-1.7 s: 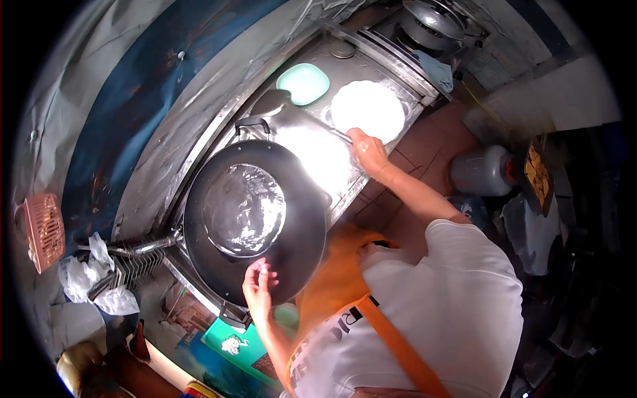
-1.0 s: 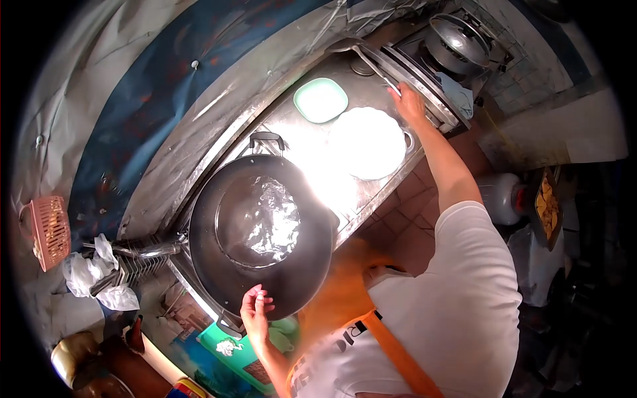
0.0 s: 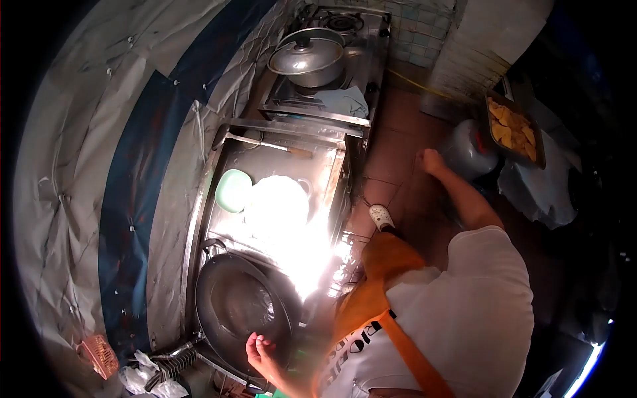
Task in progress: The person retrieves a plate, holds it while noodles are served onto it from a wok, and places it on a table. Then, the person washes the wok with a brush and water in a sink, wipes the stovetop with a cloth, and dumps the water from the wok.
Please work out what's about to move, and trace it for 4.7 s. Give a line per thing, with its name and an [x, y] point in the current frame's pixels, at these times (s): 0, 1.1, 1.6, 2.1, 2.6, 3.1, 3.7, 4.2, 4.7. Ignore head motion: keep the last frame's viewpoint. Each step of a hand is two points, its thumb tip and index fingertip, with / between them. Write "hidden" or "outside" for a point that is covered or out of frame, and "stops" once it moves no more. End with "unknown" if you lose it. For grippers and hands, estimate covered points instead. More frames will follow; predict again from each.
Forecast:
light blue cloth: [343, 101] [343, 101] [343, 101] [343, 101] [343, 101] [394, 100] [356, 43] [374, 25] [342, 17]
left hand: [258, 338]/[256, 333] [357, 195]/[353, 193] [368, 197]/[366, 193] [381, 179]/[378, 178] [391, 136]/[391, 129] [398, 99]/[389, 94] [368, 94]/[362, 91] [366, 76]/[361, 78] [375, 52]/[369, 56]
right hand: [420, 159]/[419, 157] [375, 72]/[375, 71] [356, 58]/[354, 58] [418, 130]/[416, 131] [481, 197]/[479, 198] [429, 109]/[422, 107] [366, 46]/[360, 40] [381, 26]/[376, 25] [348, 14]/[347, 15]

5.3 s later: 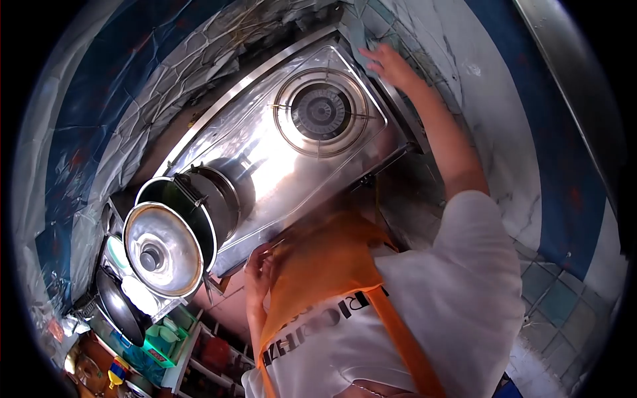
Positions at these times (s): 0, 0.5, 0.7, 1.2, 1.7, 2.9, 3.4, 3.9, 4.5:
light blue cloth: [360, 48] [378, 49] [318, 24] [233, 98] [206, 124] [234, 115] [237, 126] [274, 148] [362, 153]
left hand: [269, 257]/[268, 247] [267, 253]/[265, 242] [257, 263]/[254, 253] [245, 269]/[241, 258] [250, 276]/[245, 265] [267, 231]/[265, 221] [269, 204]/[267, 200] [248, 281]/[249, 281] [245, 286]/[246, 286]
right hand: [370, 67]/[359, 52] [376, 59]/[375, 51] [325, 41]/[325, 37] [249, 104]/[249, 99] [212, 137]/[208, 135] [240, 139]/[226, 133] [248, 156]/[235, 147] [280, 171]/[270, 161] [373, 181]/[363, 173]

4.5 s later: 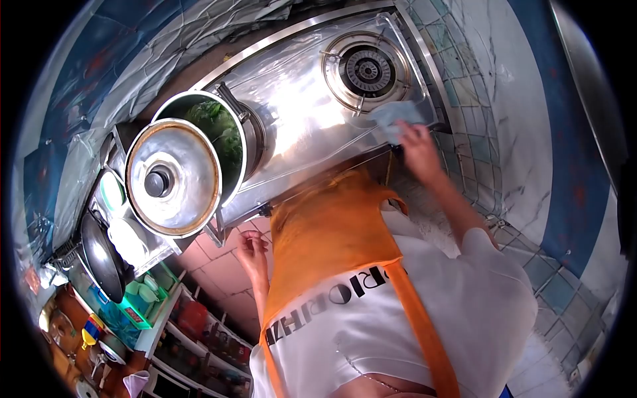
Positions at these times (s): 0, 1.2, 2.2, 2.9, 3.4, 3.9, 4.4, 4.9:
light blue cloth: [397, 118] [407, 12] [372, 7] [281, 153] [293, 151] [365, 141] [396, 150] [249, 214]
left hand: [255, 235]/[256, 235] [258, 241]/[258, 242] [257, 252]/[259, 253] [240, 269]/[242, 271] [222, 267]/[223, 269] [233, 278]/[233, 279] [219, 278]/[220, 279] [193, 292]/[193, 294]
right hand: [407, 144]/[399, 135] [407, 16]/[410, 10] [339, 17]/[340, 14] [299, 164]/[278, 166] [283, 184]/[280, 176] [374, 163]/[368, 162] [399, 148]/[400, 145] [244, 221]/[253, 213]

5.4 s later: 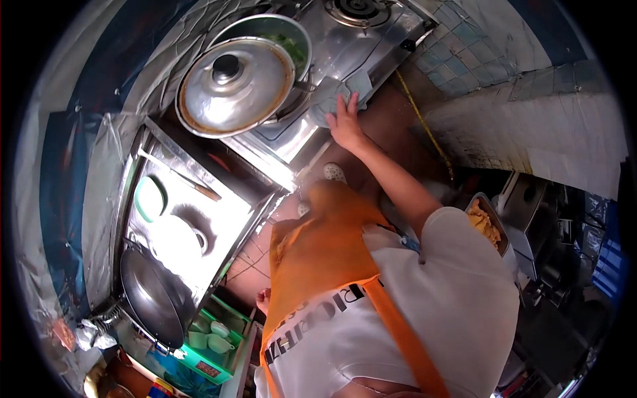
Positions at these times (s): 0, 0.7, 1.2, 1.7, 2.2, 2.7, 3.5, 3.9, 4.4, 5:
light blue cloth: [339, 98] [291, 134] [247, 146] [207, 96] [182, 112] [249, 163] [279, 217] [253, 174] [209, 211] hidden
left hand: [265, 288]/[266, 290] [275, 276]/[277, 277] [277, 290]/[279, 291] [248, 306]/[250, 308] [249, 311]/[249, 313] [245, 296]/[245, 297] [282, 311]/[283, 313] [247, 324]/[250, 324] [158, 316]/[157, 314] [149, 348]/[147, 349]
right hand: [332, 113]/[346, 95] [306, 154]/[295, 146] [260, 151]/[246, 147] [195, 102]/[211, 81] [197, 128]/[183, 121] [268, 180]/[258, 169] [292, 216]/[289, 217] [268, 167]/[252, 159] [212, 227]/[206, 220] [129, 245]/[128, 231]

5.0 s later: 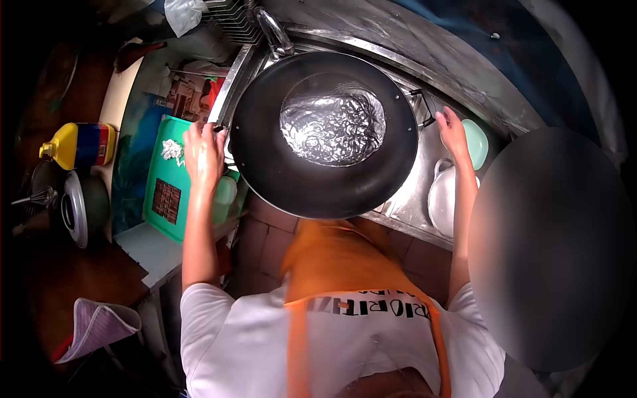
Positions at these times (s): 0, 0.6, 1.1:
black two-handled wok: [322, 135] [375, 166] [444, 179]
left hand: [226, 130]/[218, 125] [253, 158]/[257, 163] [319, 185]/[328, 188]
right hand: [438, 114]/[443, 109] [479, 91]/[480, 86] [517, 19]/[521, 24]

